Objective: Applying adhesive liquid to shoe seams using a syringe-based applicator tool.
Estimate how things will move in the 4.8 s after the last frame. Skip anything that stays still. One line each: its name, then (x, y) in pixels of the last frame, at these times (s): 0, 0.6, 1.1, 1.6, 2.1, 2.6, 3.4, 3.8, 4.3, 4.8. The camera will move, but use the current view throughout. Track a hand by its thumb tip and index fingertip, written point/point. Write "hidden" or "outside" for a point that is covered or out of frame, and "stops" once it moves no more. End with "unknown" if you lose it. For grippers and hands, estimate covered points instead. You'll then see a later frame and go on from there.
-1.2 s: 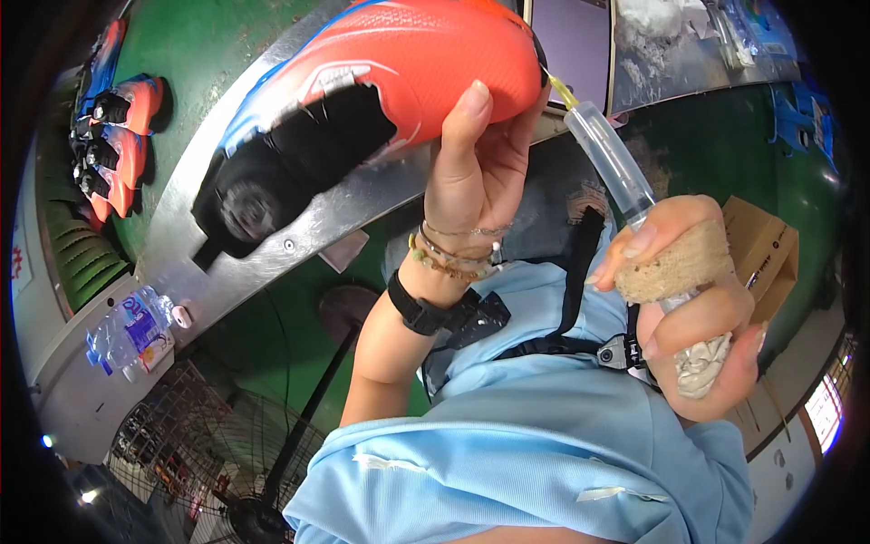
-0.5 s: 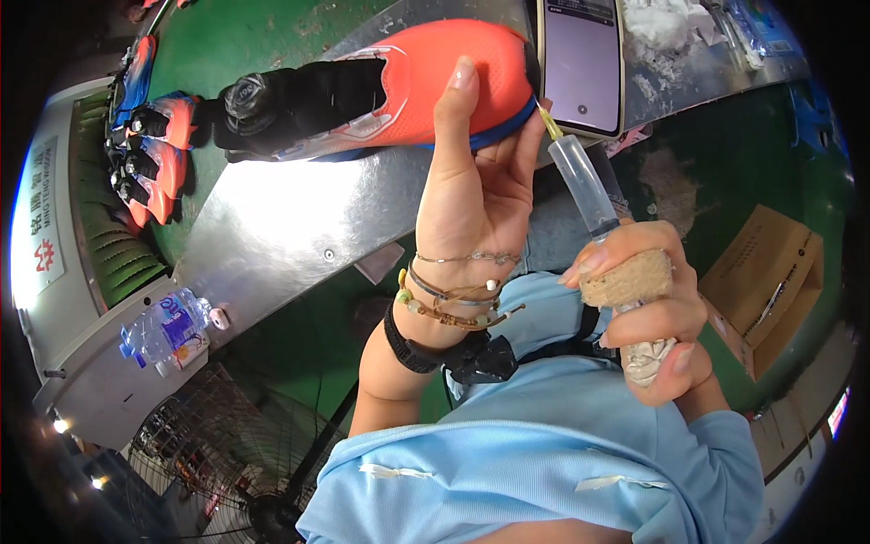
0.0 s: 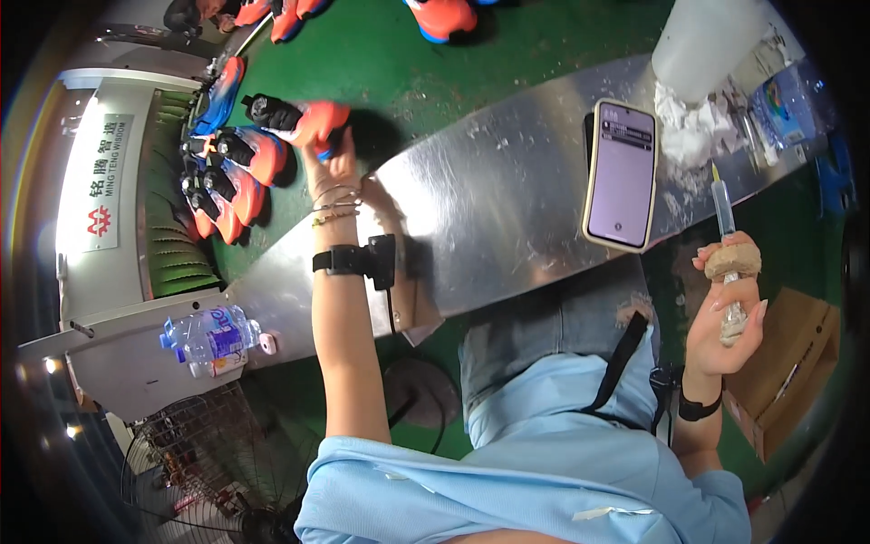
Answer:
syringe with yellow needle and padded grip: (726, 224) (727, 205) (719, 202) (704, 211) (661, 339) (641, 297) (549, 280) (561, 297) (571, 296) (538, 254)
coral and blue sneaker: (299, 122) (420, 3) outside outside hidden hidden hidden hidden hidden hidden
coral and blue sneaker: (440, 14) (440, 14) (414, 173) (410, 315) (460, 344) (443, 302) (429, 239) (413, 253) (402, 252) (414, 235)
left hand: (311, 137)/(322, 128) (418, 14)/(438, 27) (364, 260)/(385, 243) (291, 324)/(295, 297) (513, 335)/(447, 198) (486, 331)/(403, 141) (300, 196)/(296, 128) (272, 176)/(281, 134) (282, 179)/(270, 161) (310, 252)/(326, 246)
right hand: (761, 310)/(716, 304) (762, 279)/(717, 281) (772, 250)/(740, 270) (759, 266)/(712, 288) (820, 408)/(728, 411) (777, 373)/(720, 389) (674, 279)/(623, 359) (663, 300)/(623, 365) (658, 306)/(622, 361) (609, 266)/(576, 319)

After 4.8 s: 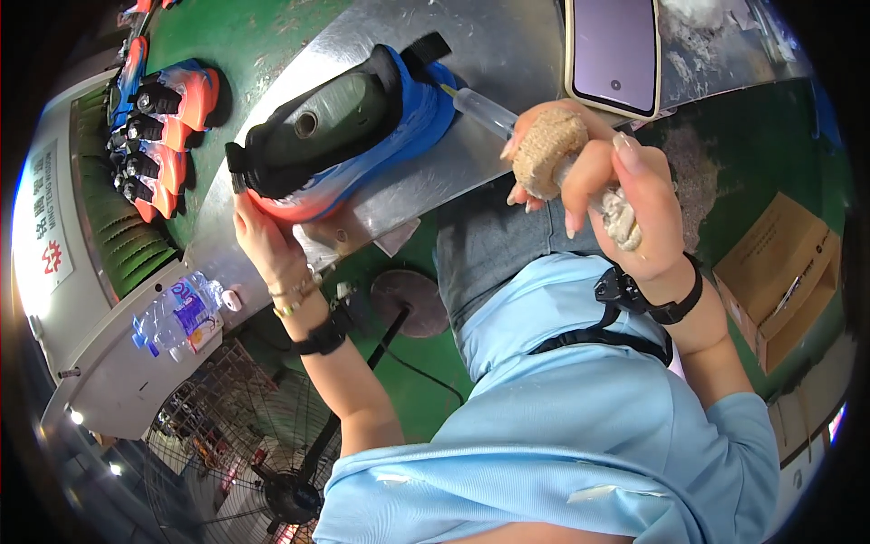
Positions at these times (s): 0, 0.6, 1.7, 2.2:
syringe with yellow needle and padded grip: (503, 125) (498, 157) (692, 243) (707, 220)
coral and blue sneaker: (347, 136) (395, 172) (447, 131) (452, 115)
left hand: (233, 192)/(251, 179) (392, 289)/(405, 261) (539, 209)/(558, 110) (548, 144)/(576, 72)
right hand: (624, 141)/(576, 223) (644, 166)/(563, 179) (816, 372)/(725, 427) (812, 390)/(727, 420)

